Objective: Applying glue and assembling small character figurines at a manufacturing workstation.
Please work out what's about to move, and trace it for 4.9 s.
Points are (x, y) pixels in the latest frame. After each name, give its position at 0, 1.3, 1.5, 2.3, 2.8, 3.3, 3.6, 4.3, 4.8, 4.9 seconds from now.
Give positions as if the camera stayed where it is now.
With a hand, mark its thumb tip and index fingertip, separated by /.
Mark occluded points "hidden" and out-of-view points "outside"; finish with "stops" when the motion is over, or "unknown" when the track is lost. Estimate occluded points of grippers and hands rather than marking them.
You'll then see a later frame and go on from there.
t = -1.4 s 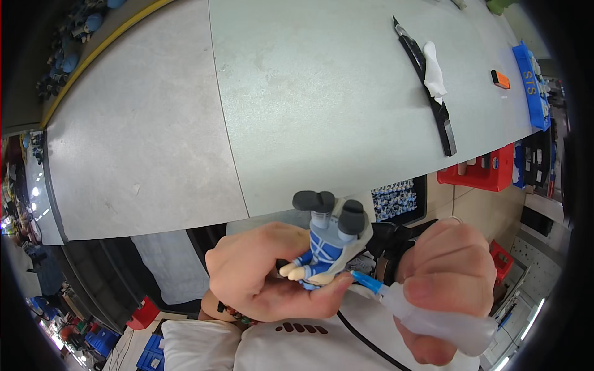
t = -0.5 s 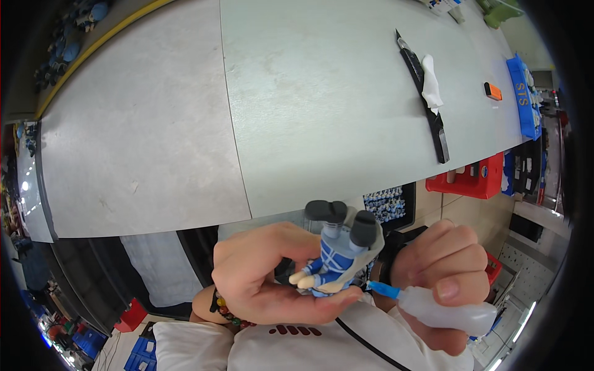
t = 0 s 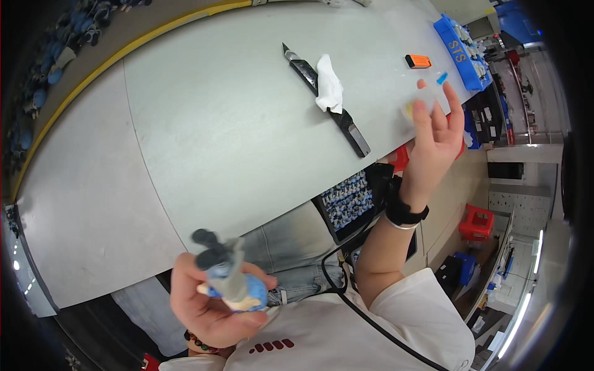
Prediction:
blue figurine with gray cape: (230, 280) (322, 286) (323, 289) (329, 285) (333, 287) (334, 288) (331, 280) (326, 289) (319, 275) (321, 277)
left hand: (271, 319)/(218, 254) (326, 338)/(303, 284) (327, 340)/(306, 284) (328, 336)/(306, 283) (331, 336)/(313, 284) unknown
right hand: (423, 106)/(449, 91) (329, 310)/(350, 313) (329, 314)/(349, 319) (329, 310)/(348, 314) (334, 311)/(354, 313) (340, 317)/(359, 307) (329, 315)/(349, 302) (326, 329)/(343, 313) (322, 310)/(342, 297) (333, 314)/(351, 286)

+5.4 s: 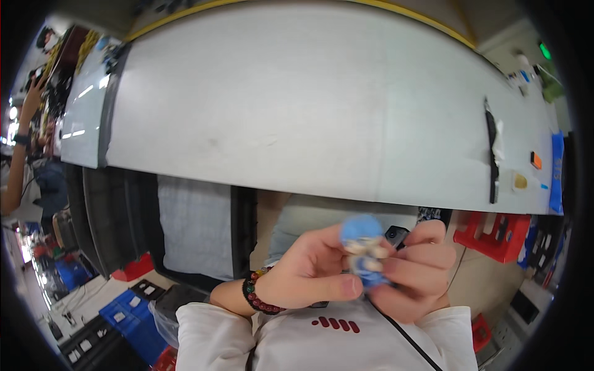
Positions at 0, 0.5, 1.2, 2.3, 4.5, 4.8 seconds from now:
orange lighter: (536, 160) (536, 160) (536, 160) (546, 187) (537, 197) (537, 197)
left hand: (355, 279)/(371, 232) (167, 150)/(168, 151) (159, 144)/(157, 144) (357, 235)/(362, 224) unknown
right hand: (374, 269)/(377, 291) (380, 169)/(377, 158) (374, 165)/(371, 160) (540, 189)/(543, 177) (546, 193)/(530, 203) (547, 193)/(531, 204)

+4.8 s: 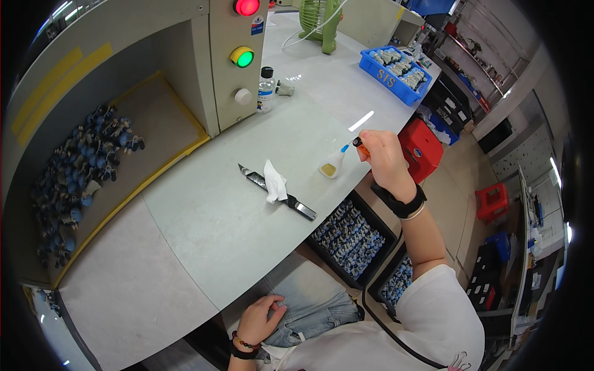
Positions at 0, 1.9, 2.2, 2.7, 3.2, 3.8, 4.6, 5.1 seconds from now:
blue figurine with gray cape: hidden hidden hidden hidden (177, 304) (227, 322) (215, 321) (227, 338)
glue bottle with blue nozzle: (332, 165) (326, 178) (334, 172) (323, 174) (349, 175) (319, 259) (320, 262) (322, 321)
orange lighter: (362, 148) (323, 141) stops
right hand: (365, 134)/(367, 156) (318, 177)/(311, 169) (326, 172)/(322, 161) (319, 176)/(318, 161) (341, 178)/(337, 161) (328, 269)/(299, 240) (337, 267)/(303, 257) (325, 351)/(298, 319)

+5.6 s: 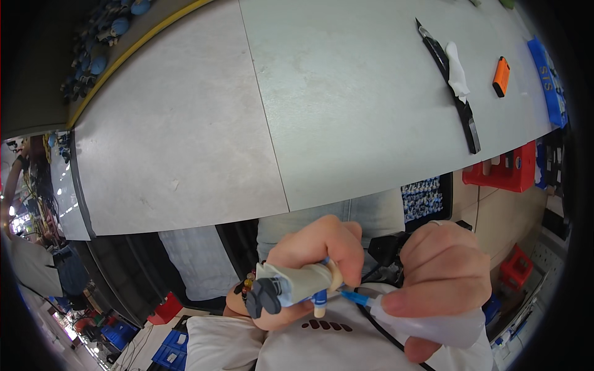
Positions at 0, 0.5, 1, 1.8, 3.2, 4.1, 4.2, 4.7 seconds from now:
blue figurine with gray cape: (297, 286) (294, 239) (313, 233) (291, 207) (337, 260) (344, 242) (335, 239) (328, 238)
glue bottle with blue nozzle: (427, 320) (505, 268) (502, 254) (493, 247) (398, 335) (477, 327) (483, 321) (483, 308)
left hand: (330, 294)/(342, 273) (309, 270)/(323, 252) (332, 283)/(359, 228) (292, 254)/(328, 200) (352, 269)/(321, 235) (329, 296)/(303, 222) (317, 299)/(291, 227) (335, 291)/(323, 229)
right hand: (387, 364)/(387, 298) (521, 290)/(507, 265) (526, 266)/(502, 246) (519, 270)/(491, 238) (359, 362)/(378, 297) (472, 359)/(485, 323) (481, 352)/(491, 319) (484, 340)/(484, 302)

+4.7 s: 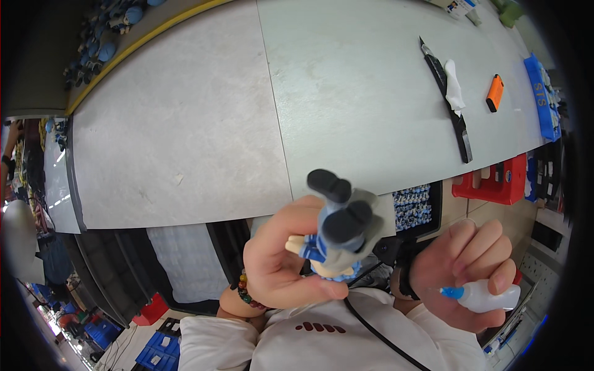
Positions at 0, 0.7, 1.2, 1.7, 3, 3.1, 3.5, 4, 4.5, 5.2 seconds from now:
blue figurine with gray cape: (339, 234) (329, 259) (353, 288) (329, 247) (339, 232) (339, 234) (383, 252) (396, 264) (404, 258) (371, 245)
glue bottle with blue nozzle: (486, 296) (481, 288) (474, 288) (456, 300) (521, 142) (503, 127) stops
left hand: (343, 287)/(334, 224) (329, 287)/(327, 236) (335, 284)/(345, 235) (340, 312)/(323, 226) (354, 286)/(336, 221) (355, 297)/(344, 228) (371, 310)/(365, 238) (378, 318)/(384, 255) (385, 309)/(386, 245) (365, 307)/(355, 225)
right hand: (486, 331)/(485, 294) (486, 323)/(481, 279) (494, 312)/(471, 287) (449, 359)/(458, 292) (524, 151)/(536, 138) (508, 132)/(523, 122) (494, 213)/(522, 211) (388, 298)/(422, 299) (418, 280)/(457, 268) (468, 118)/(481, 111)

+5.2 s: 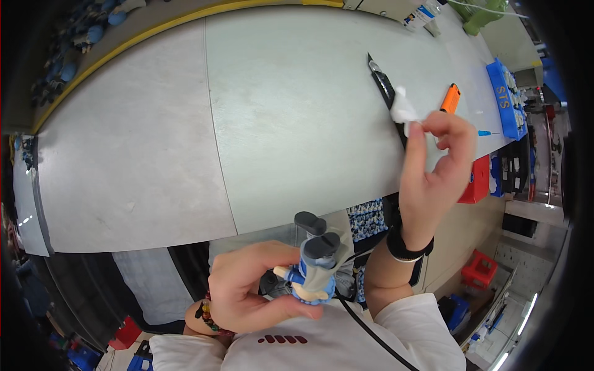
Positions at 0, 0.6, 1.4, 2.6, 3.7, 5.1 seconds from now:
blue figurine with gray cape: (316, 265) (321, 271) (215, 247) (347, 283) (345, 280) (354, 274)
left hand: (317, 324)/(298, 248) (325, 318)/(310, 261) (244, 294)/(223, 227) (343, 338)/(333, 276) (337, 315)/(337, 268) (348, 311)/(328, 269)
right hand: (417, 132)/(431, 124) (346, 287)/(375, 292) (334, 217)/(339, 208) (359, 306)/(369, 297) (348, 291)/(353, 294) (355, 285)/(364, 278)

